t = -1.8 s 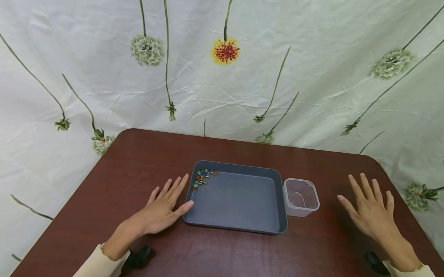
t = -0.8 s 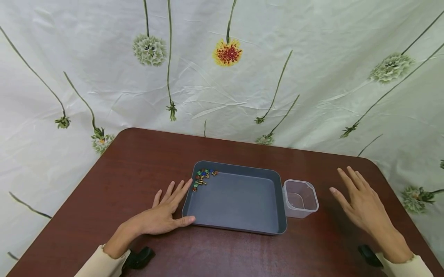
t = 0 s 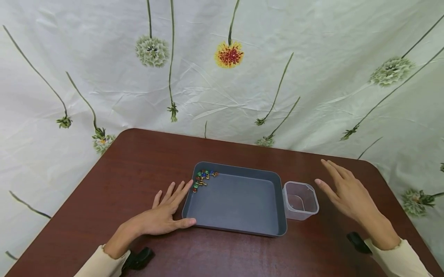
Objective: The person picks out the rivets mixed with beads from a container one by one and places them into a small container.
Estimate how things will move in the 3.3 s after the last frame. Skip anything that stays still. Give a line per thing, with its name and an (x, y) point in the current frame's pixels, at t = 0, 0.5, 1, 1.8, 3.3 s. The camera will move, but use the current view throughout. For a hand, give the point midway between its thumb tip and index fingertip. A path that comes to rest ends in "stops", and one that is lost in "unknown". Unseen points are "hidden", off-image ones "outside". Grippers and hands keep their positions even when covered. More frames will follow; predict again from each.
right hand: (310, 170) (295, 166) (282, 161) (254, 163) (212, 176)

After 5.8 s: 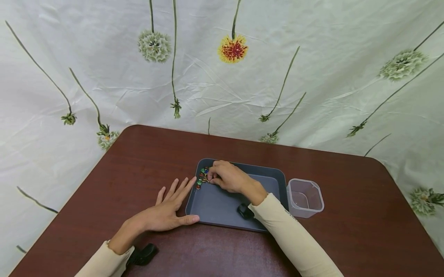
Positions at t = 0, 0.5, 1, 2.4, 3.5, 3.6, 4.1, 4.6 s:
small gold rivet: (209, 182) (209, 179) (215, 174) (266, 166) (298, 182) (298, 182) (299, 184) (294, 197)
right hand: (201, 182) (202, 179) (208, 174) (258, 170) (291, 184) stops

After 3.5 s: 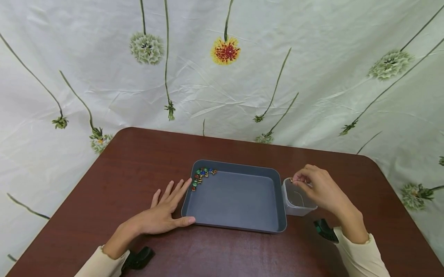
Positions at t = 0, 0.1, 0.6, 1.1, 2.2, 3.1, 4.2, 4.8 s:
small gold rivet: (292, 181) (292, 181) (293, 184) (289, 196) stops
right hand: (285, 184) (286, 184) (286, 187) (284, 185) (265, 180) (243, 175) (222, 172) (208, 171)

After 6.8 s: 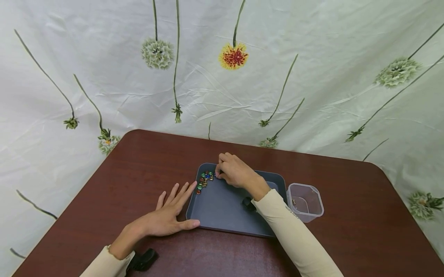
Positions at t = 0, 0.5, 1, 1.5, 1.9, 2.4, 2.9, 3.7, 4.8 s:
small gold rivet: (219, 177) (223, 176) (231, 171) (237, 171) (248, 173) (264, 177) (280, 178) (296, 184) (294, 200)
right hand: (209, 176) (214, 175) (223, 172) (229, 173) (239, 175) (255, 180) (271, 181) (288, 187) (288, 186)

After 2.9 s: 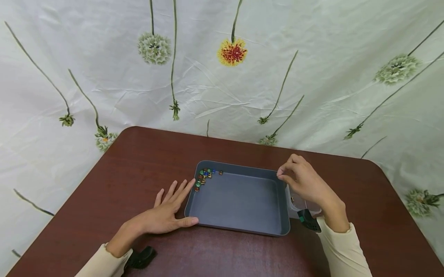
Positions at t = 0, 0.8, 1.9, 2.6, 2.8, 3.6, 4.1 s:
small gold rivet: (278, 175) (294, 181) (293, 197) stops
right hand: (270, 178) (287, 184) (287, 183) (264, 180) (253, 179) (226, 178) (214, 178)

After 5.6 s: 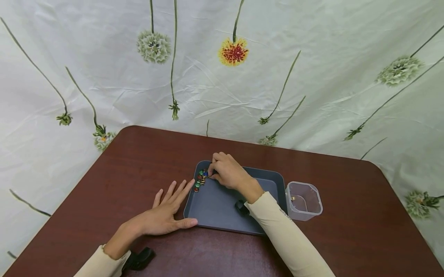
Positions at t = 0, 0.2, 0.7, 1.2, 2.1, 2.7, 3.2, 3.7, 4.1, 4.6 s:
small gold rivet: (210, 177) (210, 177) (210, 177) (212, 177) (223, 174) (237, 174) (256, 173) (272, 178) (287, 182) (296, 186)
right hand: (201, 176) (201, 177) (202, 177) (204, 177) (214, 175) (228, 175) (246, 174) (262, 179) (278, 183) (287, 188)

